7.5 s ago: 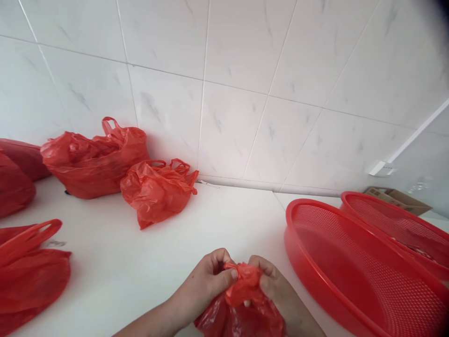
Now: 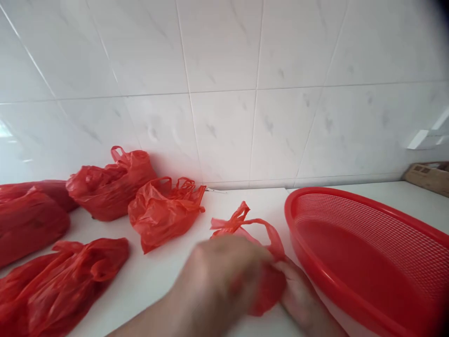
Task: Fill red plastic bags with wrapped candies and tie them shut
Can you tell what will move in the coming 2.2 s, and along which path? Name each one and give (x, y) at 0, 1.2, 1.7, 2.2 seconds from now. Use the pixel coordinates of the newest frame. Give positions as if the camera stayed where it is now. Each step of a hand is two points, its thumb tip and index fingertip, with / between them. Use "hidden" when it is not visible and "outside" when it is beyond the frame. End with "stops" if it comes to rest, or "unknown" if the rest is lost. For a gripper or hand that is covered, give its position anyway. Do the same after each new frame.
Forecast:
red plastic bag: (253, 262) (264, 263) (256, 270) (238, 271)
right hand: (271, 260)/(265, 253) (269, 272)/(261, 256) (260, 304)/(262, 264) (255, 302)/(248, 273)

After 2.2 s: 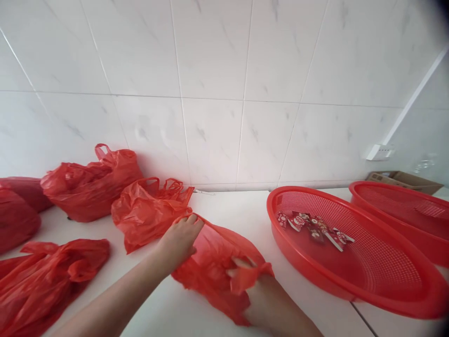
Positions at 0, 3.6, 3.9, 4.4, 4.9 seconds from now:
handful of wrapped candies: (314, 229) hidden hidden hidden (303, 219)

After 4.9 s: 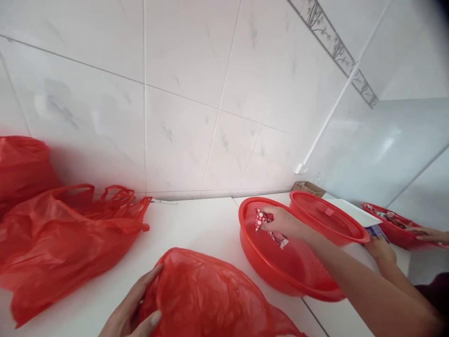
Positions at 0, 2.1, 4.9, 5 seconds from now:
handful of wrapped candies: (268, 227) (199, 311) stops

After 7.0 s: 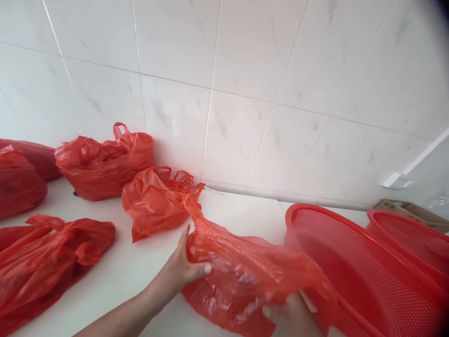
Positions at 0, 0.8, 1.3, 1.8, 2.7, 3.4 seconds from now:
red plastic bag: (249, 279) (223, 262) (224, 268) (224, 274) (227, 283) (238, 286)
left hand: (212, 266)/(194, 226) (215, 237)/(218, 241) (211, 233)/(216, 242) (212, 234)/(220, 257) (213, 237)/(228, 242) (236, 273)/(251, 268)
right hand: (265, 287)/(264, 267) (254, 227)/(249, 234) (249, 233)/(256, 256) unknown

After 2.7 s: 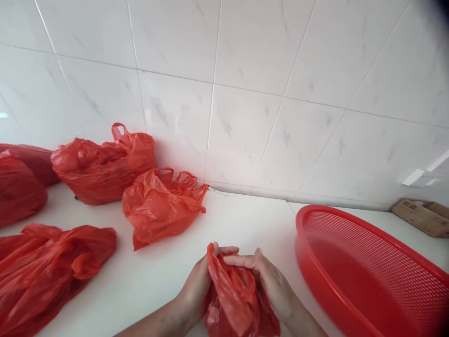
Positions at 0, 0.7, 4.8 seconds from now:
red plastic bag: (237, 300) (250, 304) hidden
left hand: (220, 245)/(236, 250) (248, 289)/(265, 284) unknown
right hand: (252, 252)/(227, 256) (249, 260)/(247, 262) (264, 238)/(262, 231)

